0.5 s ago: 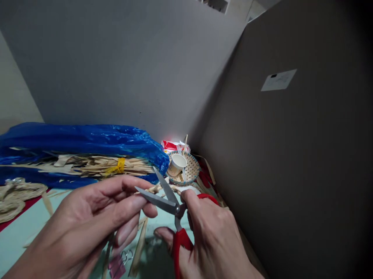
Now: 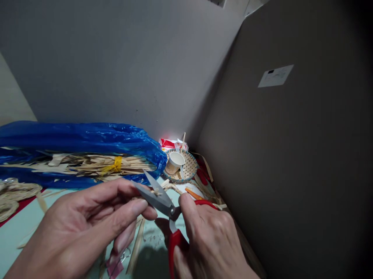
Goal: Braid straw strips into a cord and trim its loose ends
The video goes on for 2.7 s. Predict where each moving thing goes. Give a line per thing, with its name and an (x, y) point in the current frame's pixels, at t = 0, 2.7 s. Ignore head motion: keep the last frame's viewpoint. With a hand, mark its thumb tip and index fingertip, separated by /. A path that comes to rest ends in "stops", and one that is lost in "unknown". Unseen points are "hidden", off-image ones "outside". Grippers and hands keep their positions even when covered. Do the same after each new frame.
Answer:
left hand: (148, 198)/(147, 205) (135, 206)/(132, 192)
right hand: (187, 230)/(177, 218) (163, 232)/(180, 217)

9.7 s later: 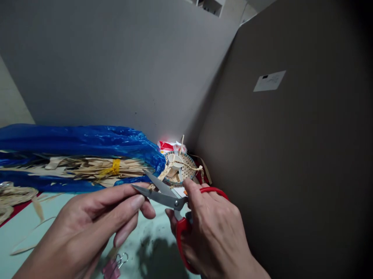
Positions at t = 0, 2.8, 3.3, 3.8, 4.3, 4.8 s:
red-handled scissors: (180, 205) (184, 206) (173, 214) (174, 212) (170, 211) (198, 202)
braided straw cord: (153, 186) hidden (151, 196) (153, 195) (155, 194) (152, 196)
right hand: (188, 212)/(182, 187) (180, 214)/(185, 213) (182, 234)/(177, 220) (188, 229)/(178, 218) (184, 222)/(174, 217) (185, 196)/(185, 201)

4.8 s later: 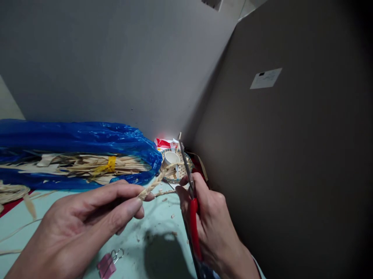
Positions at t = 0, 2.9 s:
red-handled scissors: (192, 198) (225, 156)
braided straw cord: (147, 192) (155, 185)
right hand: (180, 192)/(180, 196) (198, 152)/(193, 145)

